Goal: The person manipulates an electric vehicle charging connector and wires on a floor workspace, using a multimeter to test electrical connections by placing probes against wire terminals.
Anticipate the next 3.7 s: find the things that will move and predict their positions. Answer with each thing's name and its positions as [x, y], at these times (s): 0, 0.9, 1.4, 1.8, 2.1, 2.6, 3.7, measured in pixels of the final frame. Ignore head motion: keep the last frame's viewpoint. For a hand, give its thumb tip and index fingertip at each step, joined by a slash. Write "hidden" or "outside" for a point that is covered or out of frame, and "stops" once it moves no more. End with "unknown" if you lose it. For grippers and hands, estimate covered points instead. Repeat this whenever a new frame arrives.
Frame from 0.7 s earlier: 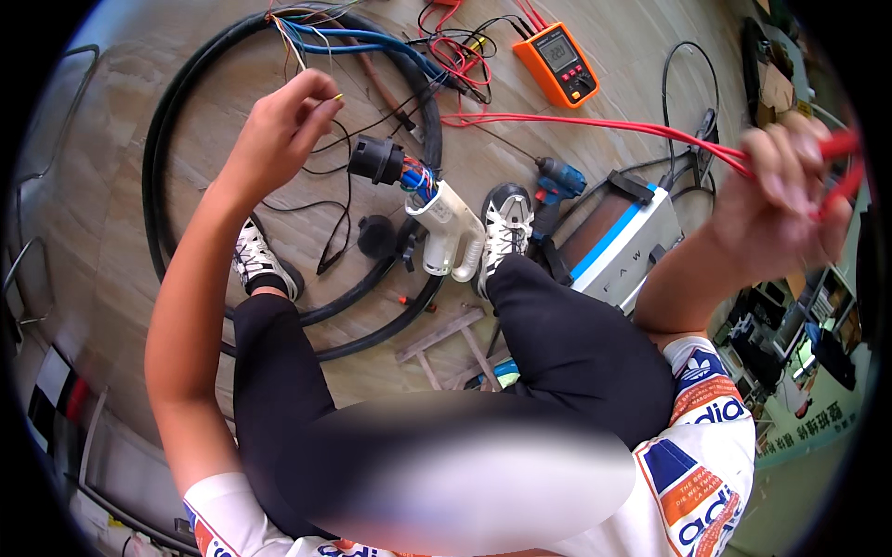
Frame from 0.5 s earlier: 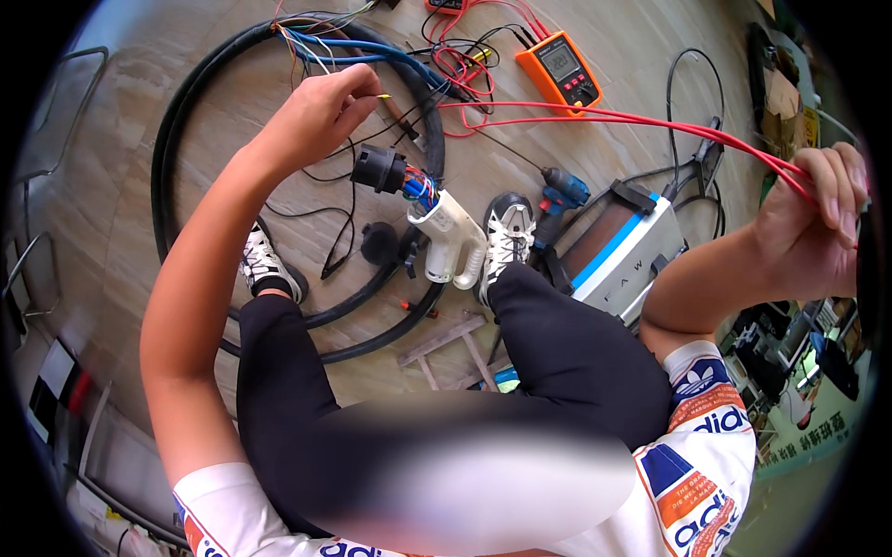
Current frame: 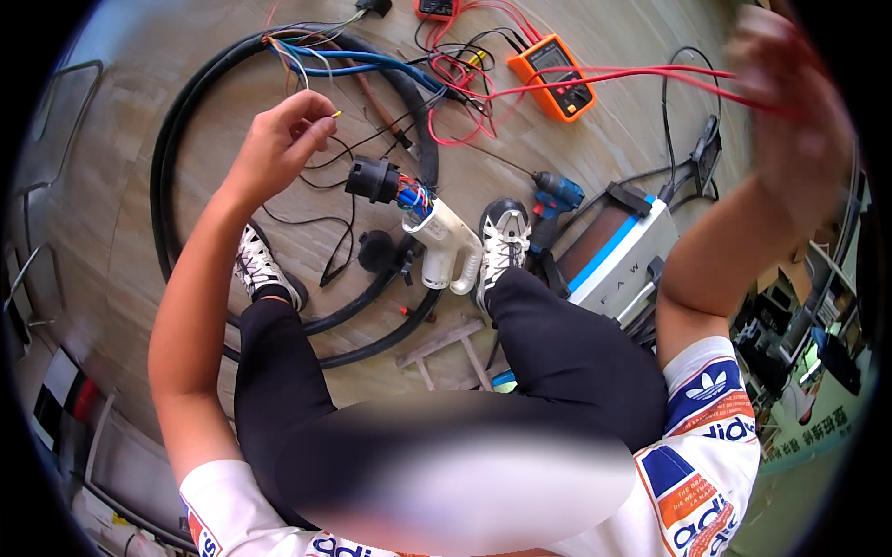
red test lead with alligator clip: [783, 110] [282, 99] [290, 83] [309, 122] [312, 125] [297, 128] [297, 153]
thin white wire with yellow tip: [304, 77] [252, 111] [255, 113] [294, 111] [301, 114] [293, 122] [300, 131]
left hand: [328, 124]/[327, 118] [236, 117]/[250, 93] [240, 124]/[254, 100] [285, 137]/[288, 130] [282, 136]/[286, 131] [267, 136]/[273, 130] [282, 170]/[279, 151]
right hand: [763, 70]/[715, 1] [303, 121]/[296, 97] [304, 93]/[303, 73] [327, 132]/[313, 106] [410, 119]/[385, 94] [479, 93]/[480, 76] [476, 115]/[483, 105]

